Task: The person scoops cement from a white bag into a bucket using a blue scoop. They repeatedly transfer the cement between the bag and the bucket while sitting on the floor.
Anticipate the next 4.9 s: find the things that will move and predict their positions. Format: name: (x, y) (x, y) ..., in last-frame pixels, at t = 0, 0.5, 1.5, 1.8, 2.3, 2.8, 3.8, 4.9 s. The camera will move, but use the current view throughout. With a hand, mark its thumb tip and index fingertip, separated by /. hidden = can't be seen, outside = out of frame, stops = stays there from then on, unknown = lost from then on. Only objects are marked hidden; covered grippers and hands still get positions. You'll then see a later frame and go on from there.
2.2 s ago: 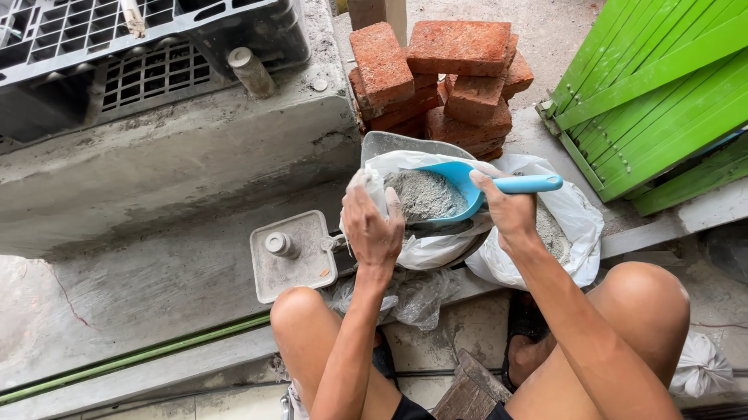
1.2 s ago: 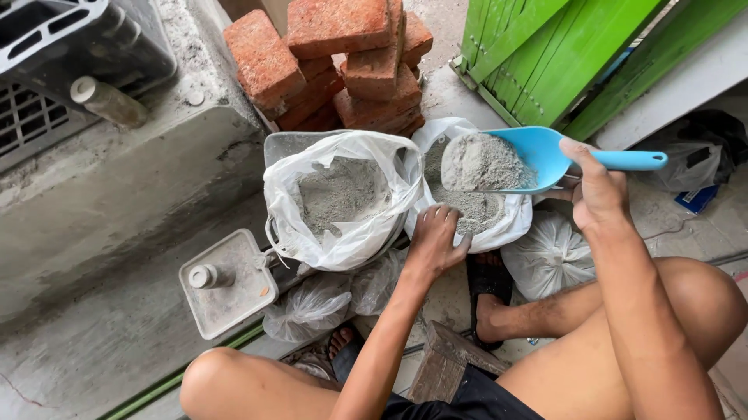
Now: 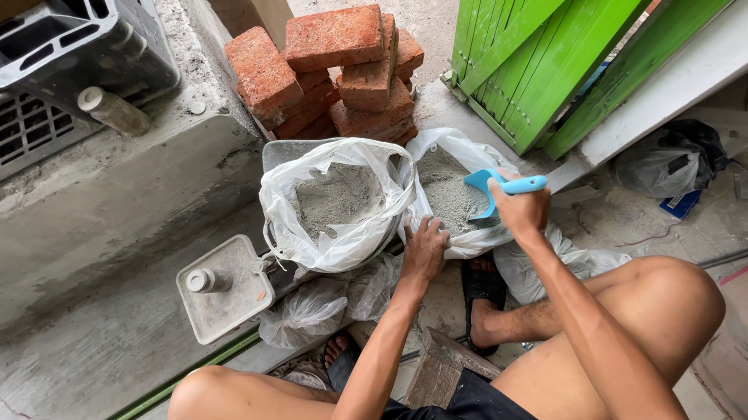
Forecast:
blue plastic scoop: (493, 191) (499, 176) (475, 139) (317, 182) (302, 188) (300, 190) (319, 179) (315, 209)
left hand: (445, 247)/(443, 244) (428, 234)/(425, 231) (306, 229)/(273, 206) (295, 215)/(263, 205) (288, 212)/(278, 208) (266, 213)/(270, 222) (268, 205)/(268, 217) (285, 204)/(286, 194)
right hand: (491, 182)/(502, 173) (502, 166)/(511, 153) (469, 129)/(482, 102) (323, 193)/(300, 158) (304, 204)/(277, 182) (306, 215)/(287, 188) (322, 199)/(308, 176) (319, 225)/(302, 196)

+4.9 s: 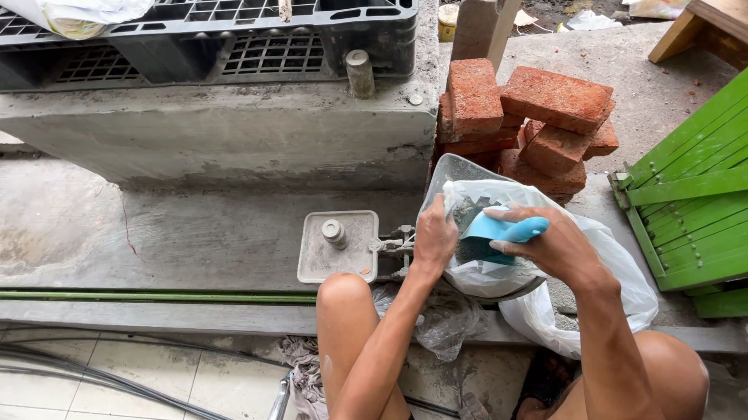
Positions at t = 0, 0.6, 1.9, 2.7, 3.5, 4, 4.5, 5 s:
blue plastic scoop: (496, 231) (518, 206) (516, 199) (511, 216) (482, 213) (516, 227) (494, 220) (493, 232)
left hand: (448, 211)/(451, 203) (467, 187)/(478, 180) (463, 194)/(462, 176) (422, 203)/(428, 175) (441, 218)/(436, 203) (441, 216)/(436, 198) (432, 205)/(423, 206) (433, 211)/(425, 202)
right hand: (493, 246)/(488, 214) (508, 218)/(510, 189) (503, 216)/(501, 194) (500, 229)/(493, 206) (472, 234)/(460, 208) (514, 249)/(501, 220) (490, 247)/(475, 222) (490, 259)/(472, 236)

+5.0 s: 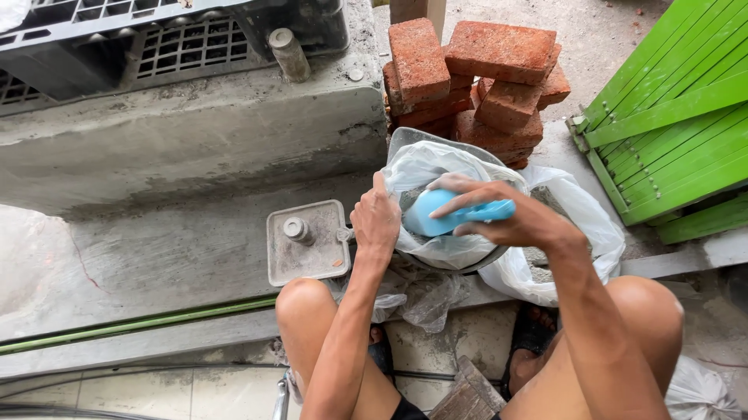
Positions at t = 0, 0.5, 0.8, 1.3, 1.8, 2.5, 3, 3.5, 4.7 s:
blue plastic scoop: (449, 212) (443, 197) (439, 197) (448, 207) (457, 194) (440, 206) (455, 185) (469, 195) (495, 229)
left hand: (391, 195)/(381, 187) (399, 202)/(391, 195) (398, 200)/(394, 194) (403, 197)/(391, 180) (405, 199)/(391, 182) (408, 200)/(394, 180) (406, 199)/(389, 191) (401, 224)/(386, 224) (414, 269)/(399, 235)
right hand: (450, 240)/(428, 220) (443, 223)/(429, 199) (436, 222)/(422, 199) (444, 232)/(429, 212) (450, 221)/(438, 200) (438, 232)/(424, 212) (456, 209)/(449, 183) (461, 210)/(455, 184) (498, 255)/(478, 220)

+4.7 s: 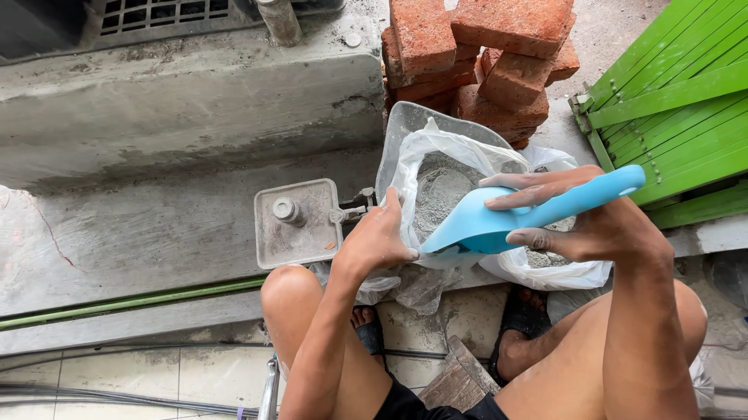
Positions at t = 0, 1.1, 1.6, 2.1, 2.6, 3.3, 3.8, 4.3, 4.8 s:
blue plastic scoop: (508, 216) (478, 219) (466, 200) (514, 181) (497, 197) (466, 206) (487, 178) (499, 161) (501, 166)
left hand: (415, 255)/(399, 218) (418, 269)/(402, 218) (423, 260)/(406, 209) (408, 211)/(394, 179) (388, 217)/(381, 196) (400, 217)/(393, 190) (417, 204)/(416, 179) (387, 181)/(396, 158) (407, 178)/(387, 141)
right hand: (511, 244)/(490, 206) (481, 246)/(459, 213) (468, 226)/(449, 196) (513, 208)/(505, 162) (497, 201)/(491, 166) (450, 220)/(446, 195) (480, 189)/(478, 165) (492, 167)/(495, 146) (492, 159)/(508, 146)

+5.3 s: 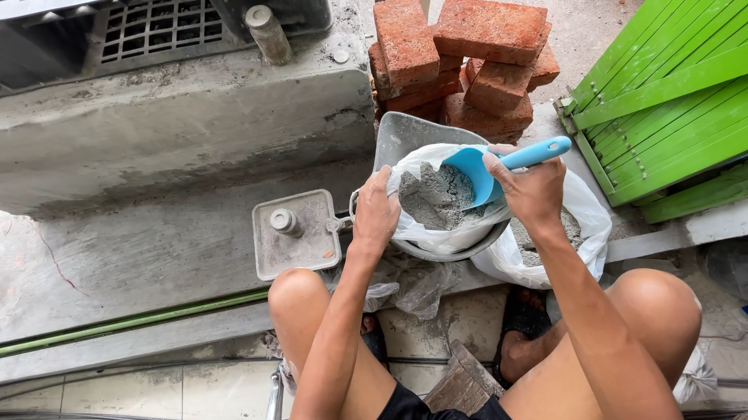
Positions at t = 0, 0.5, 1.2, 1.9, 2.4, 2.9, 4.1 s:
blue plastic scoop: (491, 169) (496, 159) (453, 181) (460, 180) (465, 177) (467, 183) (464, 184)
left hand: (391, 193)/(391, 172) (390, 192)/(390, 170) (395, 195)/(389, 171) (395, 198)/(383, 176) (396, 198)/(389, 186) (396, 198)/(387, 183) (402, 175)/(399, 177)
right hand: (479, 156)/(498, 152) (489, 141)/(511, 144) (439, 169)/(457, 164) (436, 168)/(458, 152) (462, 164)/(478, 168) (458, 172)/(472, 169) (466, 173)/(491, 177)

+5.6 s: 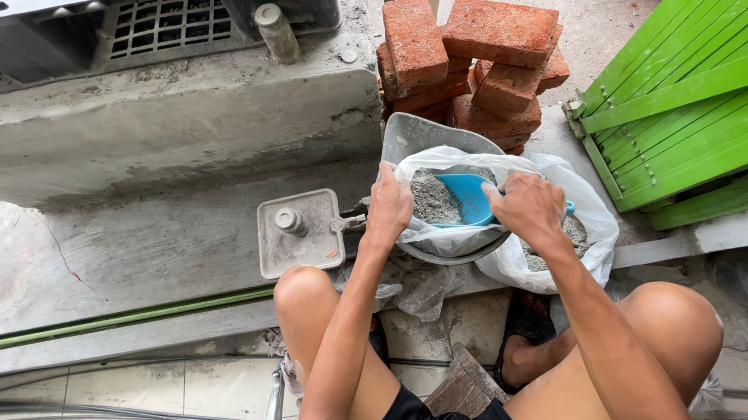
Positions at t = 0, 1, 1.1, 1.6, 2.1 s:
blue plastic scoop: (477, 199) (489, 187) stops
left hand: (402, 183)/(398, 180) (389, 185)/(388, 189) (389, 186)/(388, 182) (381, 165)/(401, 156) (393, 163)/(412, 163)
right hand: (487, 181)/(501, 203) (501, 160)/(523, 199) (501, 163)/(522, 202) (490, 166)/(512, 204) (497, 168)/(520, 204)

